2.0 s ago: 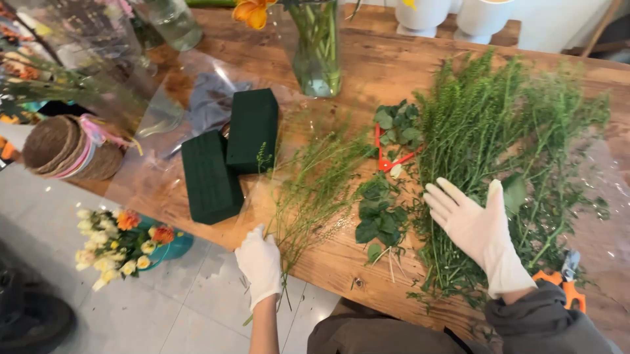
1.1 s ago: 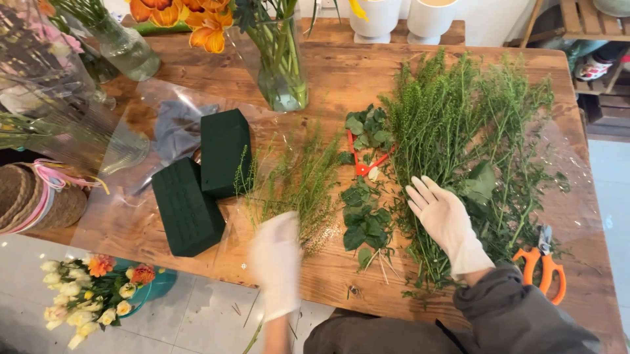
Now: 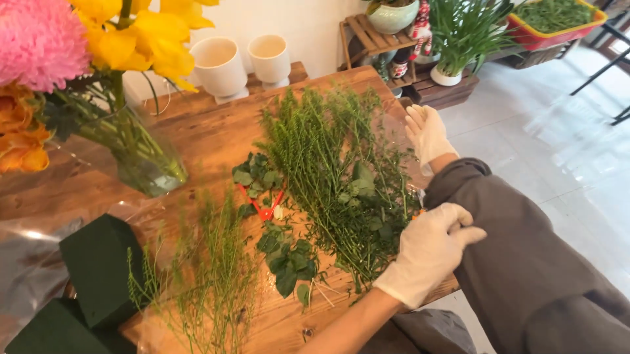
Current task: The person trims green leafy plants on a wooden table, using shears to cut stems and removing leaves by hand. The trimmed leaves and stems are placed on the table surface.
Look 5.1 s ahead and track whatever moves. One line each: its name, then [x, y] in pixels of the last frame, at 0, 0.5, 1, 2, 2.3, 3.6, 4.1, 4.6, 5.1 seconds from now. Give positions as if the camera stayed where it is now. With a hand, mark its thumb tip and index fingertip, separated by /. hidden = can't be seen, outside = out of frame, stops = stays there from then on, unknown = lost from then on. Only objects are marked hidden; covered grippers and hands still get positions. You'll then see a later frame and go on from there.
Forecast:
leafy branching green stem: hidden hidden [317, 184] [359, 107] [369, 134] [342, 172] [347, 170] [361, 174] [361, 145]
left hand: [482, 234]/[468, 228] [509, 306]/[510, 295] [296, 215]/[299, 218] [345, 190]/[347, 191] [378, 162]/[374, 161] [342, 172]/[341, 181] [334, 174]/[342, 180] [323, 156]/[331, 159] [358, 155]/[362, 162]
right hand: [426, 109]/[414, 108] [439, 90]/[431, 85] [320, 238]/[324, 232] [402, 173]/[397, 169] [382, 186]/[380, 184] [341, 186]/[339, 194] [359, 198]/[371, 202] [395, 210]/[396, 217] [405, 179]/[397, 192]

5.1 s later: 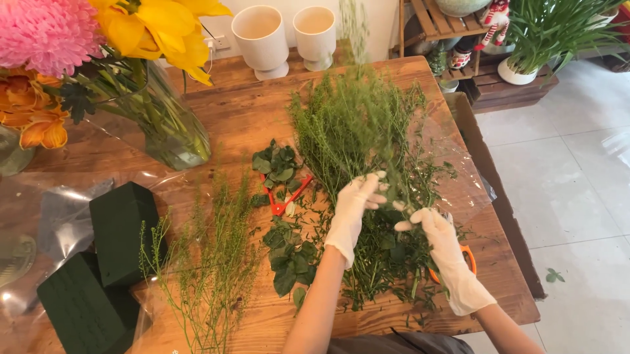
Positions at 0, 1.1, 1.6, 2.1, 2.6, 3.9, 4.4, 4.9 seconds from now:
leafy branching green stem: [384, 162] [370, 184] [370, 185] [367, 181] [371, 183] [375, 191] [373, 194] [386, 187]
left hand: [376, 176]/[381, 181] [380, 181]/[383, 177] [377, 180]/[376, 179] [361, 165]/[363, 165] [377, 168]/[370, 169] [385, 190]/[378, 192] [374, 179]/[372, 174] [372, 178]/[373, 170]
right hand: [426, 210]/[414, 222] [365, 205]/[355, 204] [371, 200]/[369, 215] [386, 224]/[392, 233] [376, 210]/[378, 189] [377, 219]/[377, 227] [384, 234]/[383, 224] [414, 234]/[409, 228]

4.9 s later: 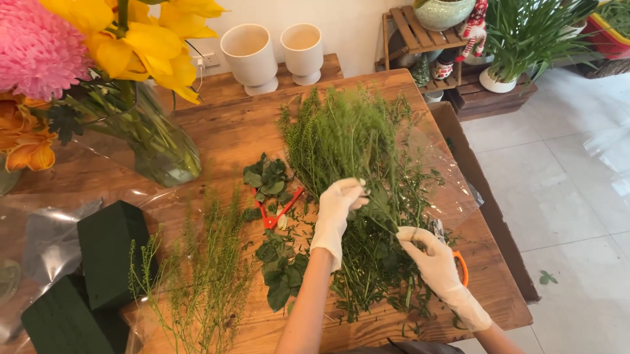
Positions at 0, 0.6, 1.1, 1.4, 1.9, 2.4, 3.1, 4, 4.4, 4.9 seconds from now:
leafy branching green stem: [374, 197] [363, 202] [362, 213] [354, 210] [352, 208] [352, 212] [359, 209] stops
left hand: [360, 189]/[361, 181] [358, 189]/[361, 172] [349, 197]/[352, 181] [345, 167]/[330, 173] [331, 185]/[339, 189] [323, 177]/[334, 180] [379, 193]/[373, 184] [354, 183]/[361, 189] [351, 175]/[356, 182] [361, 198]/[330, 189]
right hand: [404, 243]/[399, 237] [421, 256]/[433, 231] [368, 206]/[364, 201] [351, 207]/[347, 198] [337, 202]/[334, 201] [356, 230]/[348, 235] [369, 194]/[359, 200] [361, 224]/[360, 223] [368, 236]/[372, 226] [365, 218]/[363, 222]

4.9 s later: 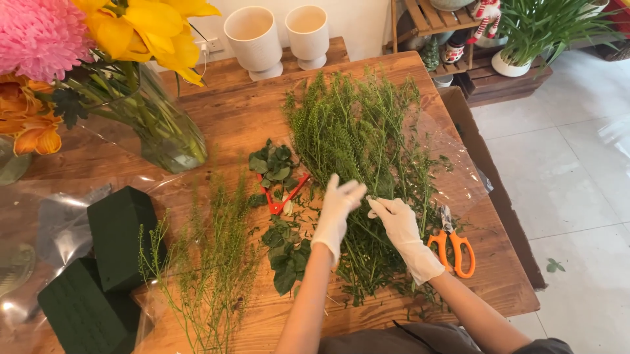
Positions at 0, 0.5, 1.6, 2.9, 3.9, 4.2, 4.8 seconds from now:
leafy branching green stem: [362, 194] [364, 200] [365, 198] [374, 204] [381, 202] [373, 198] [378, 196]
left hand: [367, 183]/[335, 175] [361, 193]/[361, 197] [371, 192]/[369, 165] [341, 200]/[347, 215] [385, 225]/[383, 215] [323, 161]/[317, 150] [384, 154]/[379, 164]
right hand: [371, 204]/[369, 208] [372, 217]/[379, 225] [370, 216]/[371, 210] [395, 203]/[393, 203] [385, 193]/[378, 192] [374, 199]/[370, 199] [381, 181]/[377, 179]

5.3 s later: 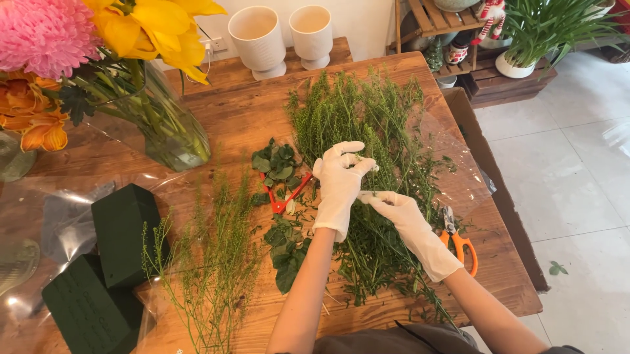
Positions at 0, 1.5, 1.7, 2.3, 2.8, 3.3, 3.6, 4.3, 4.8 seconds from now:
left hand: [372, 158]/[369, 166] [373, 167]/[369, 171] [368, 160]/[362, 161] [351, 172]/[351, 175] [384, 177]/[380, 179] [376, 175]/[372, 184] [373, 170]/[368, 180] [370, 183]/[366, 186] [376, 201]/[381, 200]
right hand: [368, 198]/[364, 200] [369, 195]/[371, 193] [361, 209]/[365, 205] [388, 195]/[384, 190] [393, 192]/[400, 176] [377, 196]/[392, 175] [381, 206]/[386, 194] [405, 199]/[393, 190] [374, 203]/[369, 210]

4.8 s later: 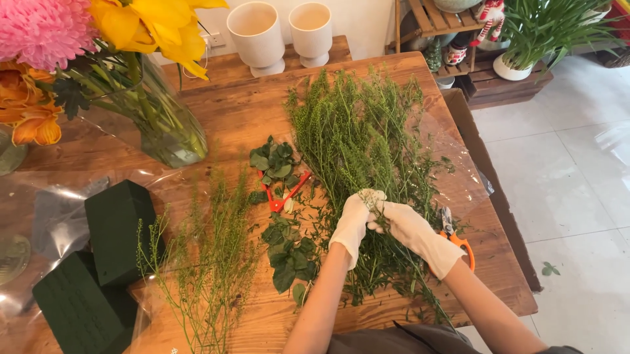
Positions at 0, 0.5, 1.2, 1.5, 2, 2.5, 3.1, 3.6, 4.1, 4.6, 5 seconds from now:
leafy branching green stem: [374, 205] [379, 202] [375, 205] [372, 204] [369, 203] [368, 201] [366, 201] [371, 204] [371, 203] [408, 190] [457, 158]
left hand: [375, 201]/[381, 200] [354, 188]/[350, 183] [377, 216]/[372, 224] [372, 215]/[374, 220] [363, 204]/[364, 218] [359, 186]/[355, 195] [352, 187]/[353, 195] [338, 186]/[345, 203] [369, 194]/[365, 198] [332, 167]/[344, 168] [421, 216]/[429, 202]
right hand: [374, 203]/[368, 210] [388, 200]/[374, 201] [383, 226]/[381, 209] [377, 215]/[378, 210] [372, 210]/[368, 209] [376, 211]/[368, 210] [369, 213]/[365, 206] [375, 217]/[372, 218] [373, 219]/[380, 222] [442, 226]/[429, 221] [482, 195]/[463, 196]

